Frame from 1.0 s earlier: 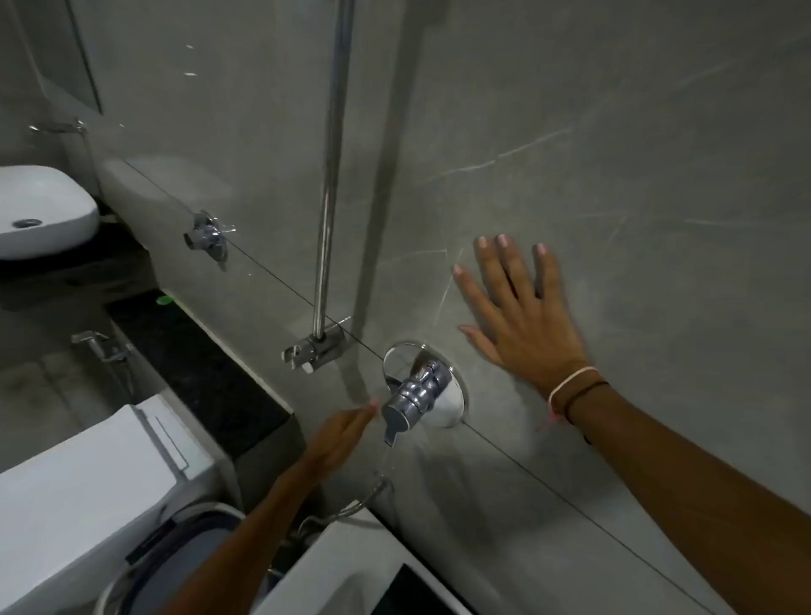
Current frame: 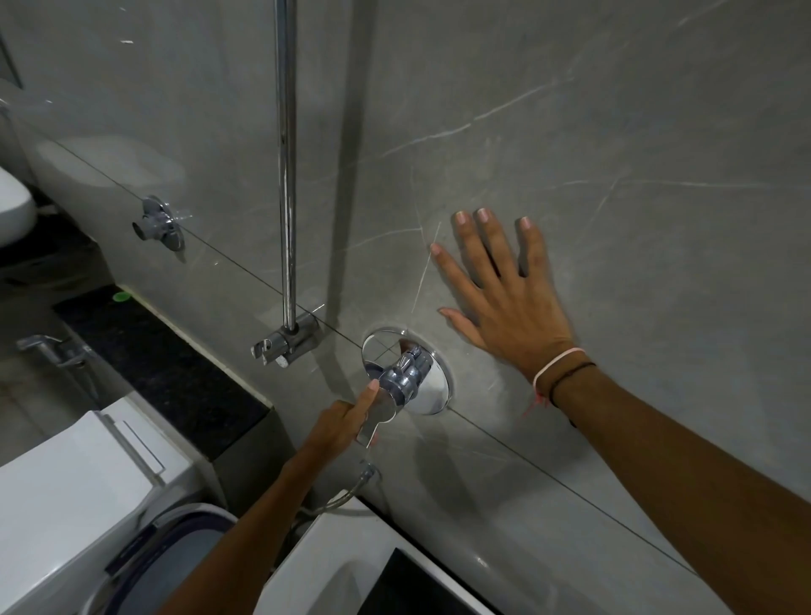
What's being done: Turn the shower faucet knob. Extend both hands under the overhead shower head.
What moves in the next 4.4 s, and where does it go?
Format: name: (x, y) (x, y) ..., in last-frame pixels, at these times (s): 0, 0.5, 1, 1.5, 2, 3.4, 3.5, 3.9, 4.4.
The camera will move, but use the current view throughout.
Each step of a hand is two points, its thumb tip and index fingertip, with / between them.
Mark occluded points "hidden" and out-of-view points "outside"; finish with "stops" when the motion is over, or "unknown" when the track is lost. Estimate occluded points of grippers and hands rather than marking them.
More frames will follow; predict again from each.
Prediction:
left hand: (378, 384)/(363, 429) (404, 351)/(419, 373) (453, 409)/(425, 351) (458, 451)/(425, 364) (461, 449)/(428, 366) unknown

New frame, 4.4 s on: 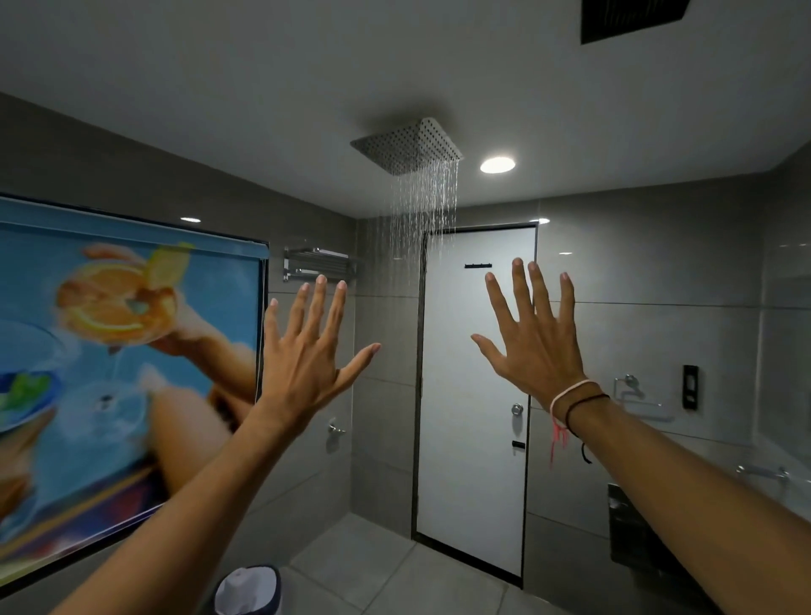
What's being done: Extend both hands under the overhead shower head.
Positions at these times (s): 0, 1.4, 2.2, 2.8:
left hand: (373, 344)/(336, 281) (375, 351)/(341, 289) (382, 353)/(350, 294) (384, 358)/(352, 298)
right hand: (477, 333)/(498, 274) (477, 340)/(501, 281) (484, 346)/(507, 288) (489, 350)/(511, 293)

